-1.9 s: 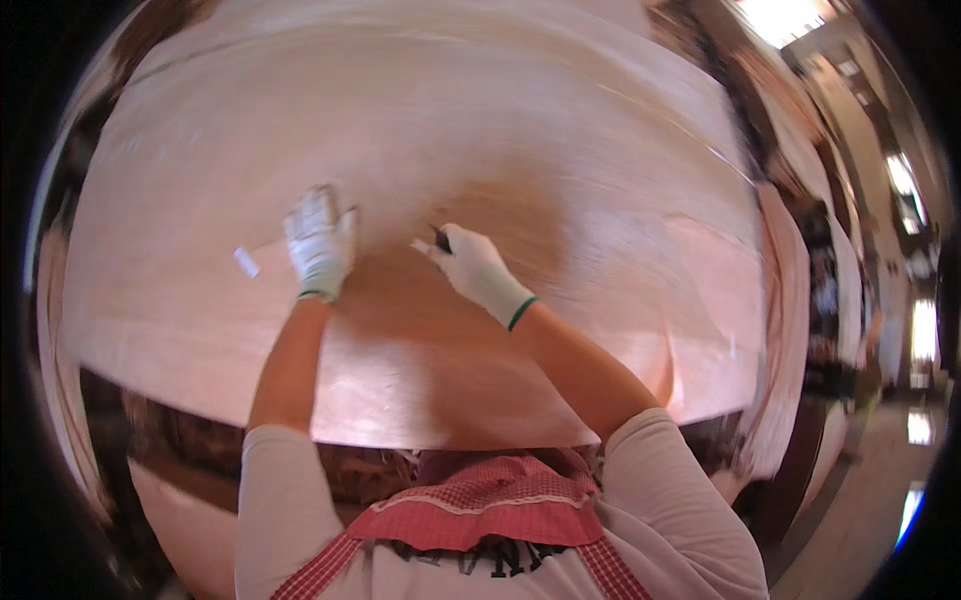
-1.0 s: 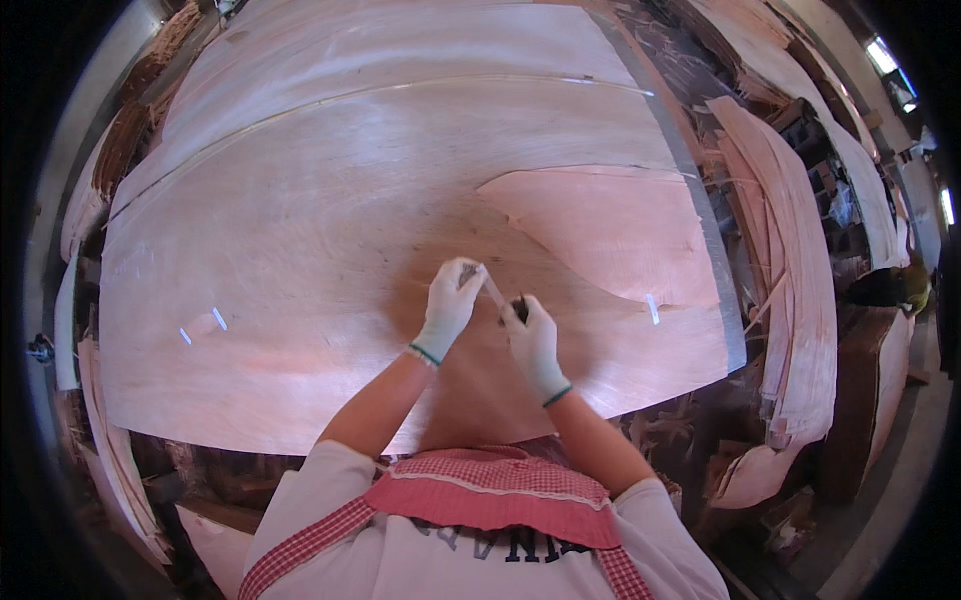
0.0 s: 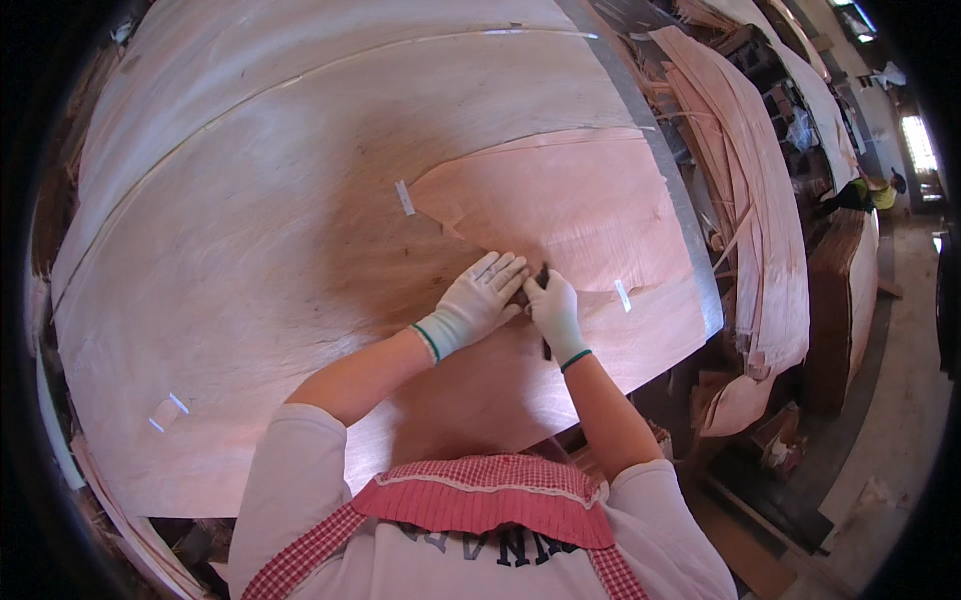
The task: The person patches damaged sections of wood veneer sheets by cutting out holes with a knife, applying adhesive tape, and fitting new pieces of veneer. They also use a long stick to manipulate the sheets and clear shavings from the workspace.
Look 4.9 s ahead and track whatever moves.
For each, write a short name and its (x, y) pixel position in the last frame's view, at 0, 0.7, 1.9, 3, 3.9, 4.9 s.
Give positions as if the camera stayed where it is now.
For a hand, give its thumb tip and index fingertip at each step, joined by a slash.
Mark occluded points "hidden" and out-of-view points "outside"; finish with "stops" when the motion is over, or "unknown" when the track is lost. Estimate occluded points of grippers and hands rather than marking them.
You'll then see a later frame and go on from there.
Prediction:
black knife: (542, 292) (569, 186) (673, 415) (775, 292) (704, 117) (660, 18)
left hand: (520, 304)/(526, 268) (515, 144)/(513, 135) (639, 274)/(638, 256) (608, 119)/(605, 117) (632, 99)/(619, 95) (662, 49)/(656, 56)
right hand: (529, 277)/(533, 282) (550, 163)/(553, 169) (675, 393)/(662, 398) (769, 286)/(764, 292) (694, 114)/(695, 120) (663, 19)/(656, 17)

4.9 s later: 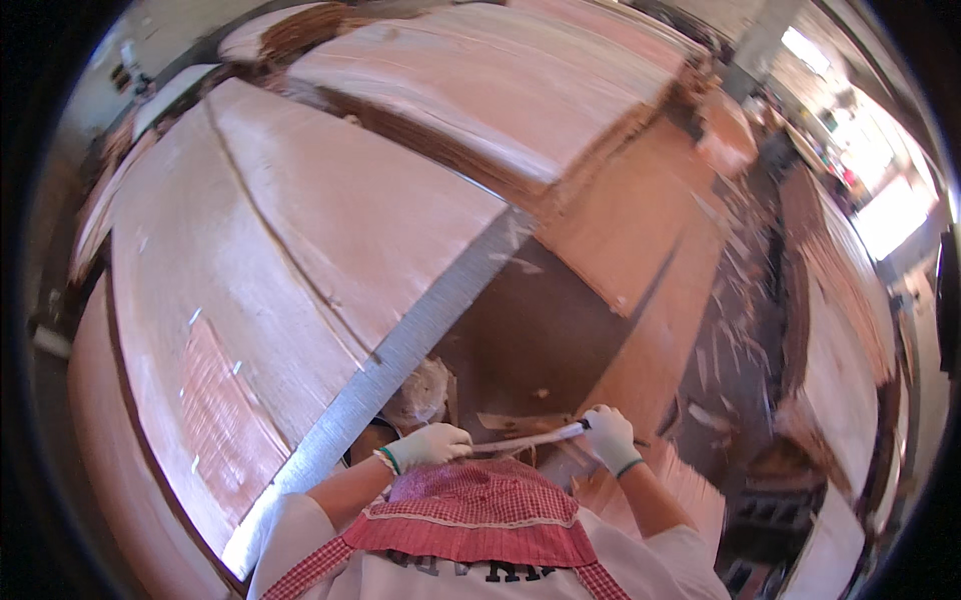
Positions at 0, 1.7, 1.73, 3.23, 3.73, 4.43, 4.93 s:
black knife: (583, 426) (504, 409) (507, 404) (371, 426) (344, 396) (327, 400) (285, 378)
long white tape strip: (526, 441) (438, 435) (434, 436) (322, 462) (277, 474) (257, 472) (248, 475)
left hand: (470, 452)/(467, 451) (413, 441)/(417, 442) (404, 443)/(408, 444) (302, 482)/(293, 481) (240, 517)/(235, 521) (279, 466)/(270, 467) (319, 432)/(305, 431)
right hand: (580, 430)/(580, 421) (501, 413)/(493, 408) (499, 406)/(493, 399) (366, 440)/(362, 440) (342, 404)/(348, 404) (320, 415)/(327, 412) (286, 395)/(290, 380)

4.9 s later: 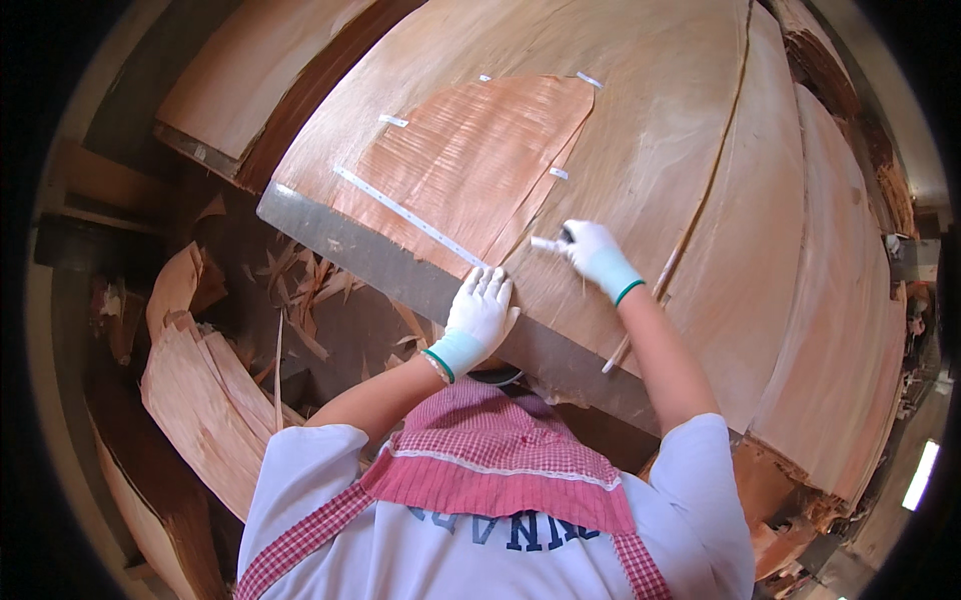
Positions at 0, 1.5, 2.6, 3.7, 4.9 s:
black knife: (568, 237) (591, 113) (636, 329) (531, 167) (700, 76)
large patched veneer sheet: (646, 127) (646, 127) (646, 127) (662, 96) (716, 97)
thin veneer scrap: hidden hidden hidden (341, 165) (191, 297)
left hand: (514, 302)/(508, 279) (544, 101)/(546, 84) (344, 124)/(336, 110) (381, 188)/(367, 164) (226, 224)/(222, 218)
right hand: (546, 243)/(565, 242) (562, 82)/(572, 91) (641, 285)/(645, 289) (504, 116)/(504, 121) (706, 4)/outside

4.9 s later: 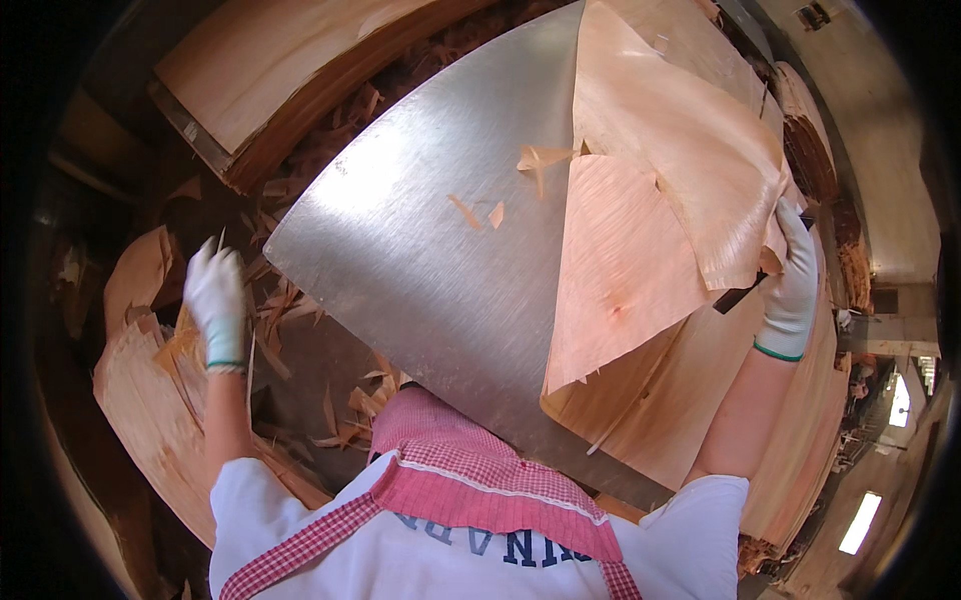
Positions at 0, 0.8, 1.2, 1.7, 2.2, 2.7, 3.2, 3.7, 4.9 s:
black knife: (754, 276) (693, 249) (479, 256) (582, 453) (562, 598) (610, 571) (662, 543) (675, 497) (724, 502)
large patched veneer sheet: (721, 210) (695, 123) (655, 190) stops
large plain veneer sheet: hidden hidden hidden hidden (764, 433) (764, 433) (764, 433) (764, 449) (765, 460)
small jagged veneer scrap: (539, 162) (521, 134) (225, 250) hidden hidden hidden hidden hidden hidden
left hand: (229, 261)/(225, 250) (510, 147)/(519, 138) (260, 257)/(254, 248) (433, 449)/(436, 429) outside outside (742, 595)/(734, 594) (801, 560)/(799, 563) (821, 516)/(822, 507)
right hand: (787, 220)/(773, 191) (691, 182)/(679, 163) (432, 199)/(434, 202) (562, 418)/(552, 402) (582, 580)/(579, 572) (629, 556)/(624, 552) (677, 530)/(674, 530) (690, 482)/(686, 483) (738, 489)/(735, 492)

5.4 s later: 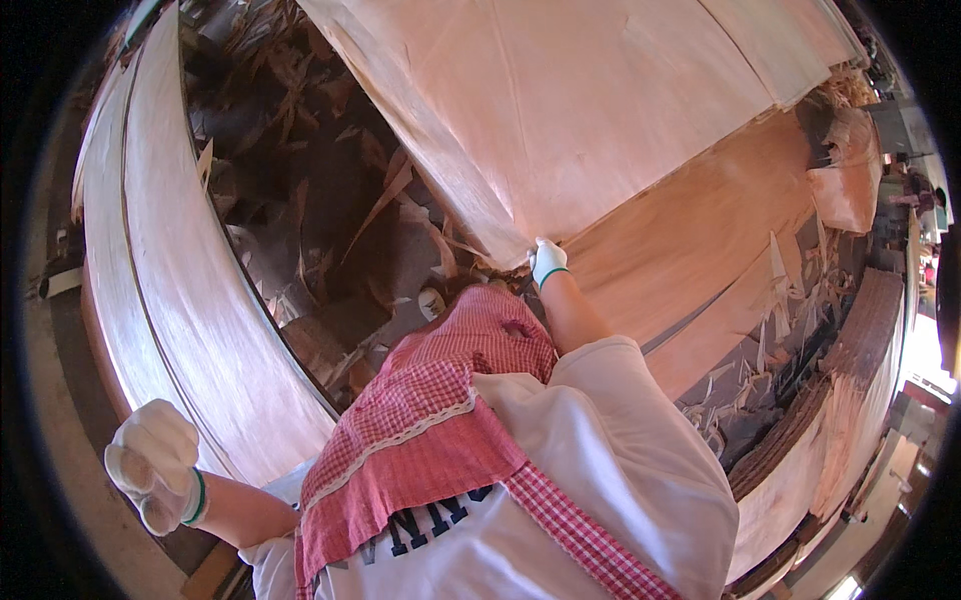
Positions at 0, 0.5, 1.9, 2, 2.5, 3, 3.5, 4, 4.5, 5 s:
black knife: (536, 273) (578, 220) outside hidden (810, 58) outside outside outside outside outside
large plain veneer sheet: (563, 97) (571, 88) outside outside outside hidden hidden hidden hidden hidden
left hand: (167, 524)/(150, 469) (177, 506)/(167, 431) (155, 417)/(165, 355) (135, 357)/(153, 295) (120, 126)/(141, 95) (164, 56)/(180, 46) (178, 49)/(179, 51) (167, 49)/(167, 50) (175, 11)/(174, 14) (174, 0)/(174, 3)
right hand: (537, 234)/(536, 240) (571, 174)/(573, 181) unknown

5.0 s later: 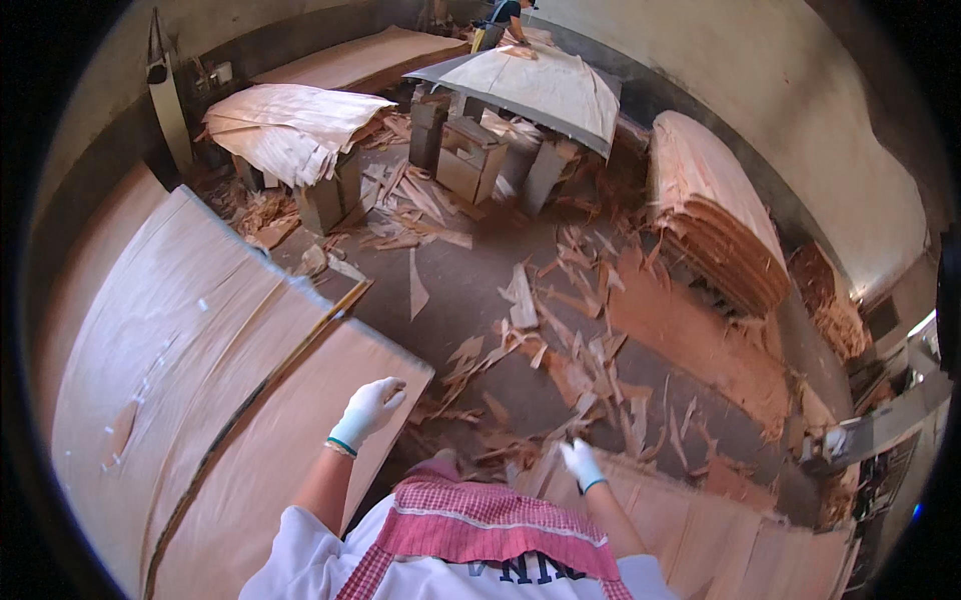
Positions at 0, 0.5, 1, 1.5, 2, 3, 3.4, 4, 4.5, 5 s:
black knife: (508, 521) (482, 335) (465, 199) (351, 197) (240, 205) (243, 236) (202, 299) (226, 296) (193, 286) (189, 233)
large patched veneer sheet: (203, 405) (203, 405) (203, 405) (203, 405) (203, 405) (156, 383) (118, 281) (154, 351) (123, 293) (118, 316)
long wooden stick: (233, 427) (233, 427) (233, 427) (233, 427) (233, 427) (233, 427) (233, 427) (233, 427) (233, 427) (273, 262)
left hand: (406, 399)/(404, 389) (378, 276)/(371, 270) (289, 363)/(269, 373) (321, 381)/(304, 396) (329, 313)/(333, 317) (382, 373)/(392, 377) (257, 244)/(249, 255) (297, 313)/(297, 331) (302, 261)/(301, 272) (274, 252)/(274, 250)
right hand: (562, 445)/(568, 446) (599, 373)/(600, 384) (458, 208)/(464, 214) (374, 202)/(377, 205) (241, 207)/(250, 209) (249, 235)/(257, 235) (211, 304)/(215, 307) (202, 325)/(218, 329) (200, 282)/(197, 298) (183, 249)/(187, 246)

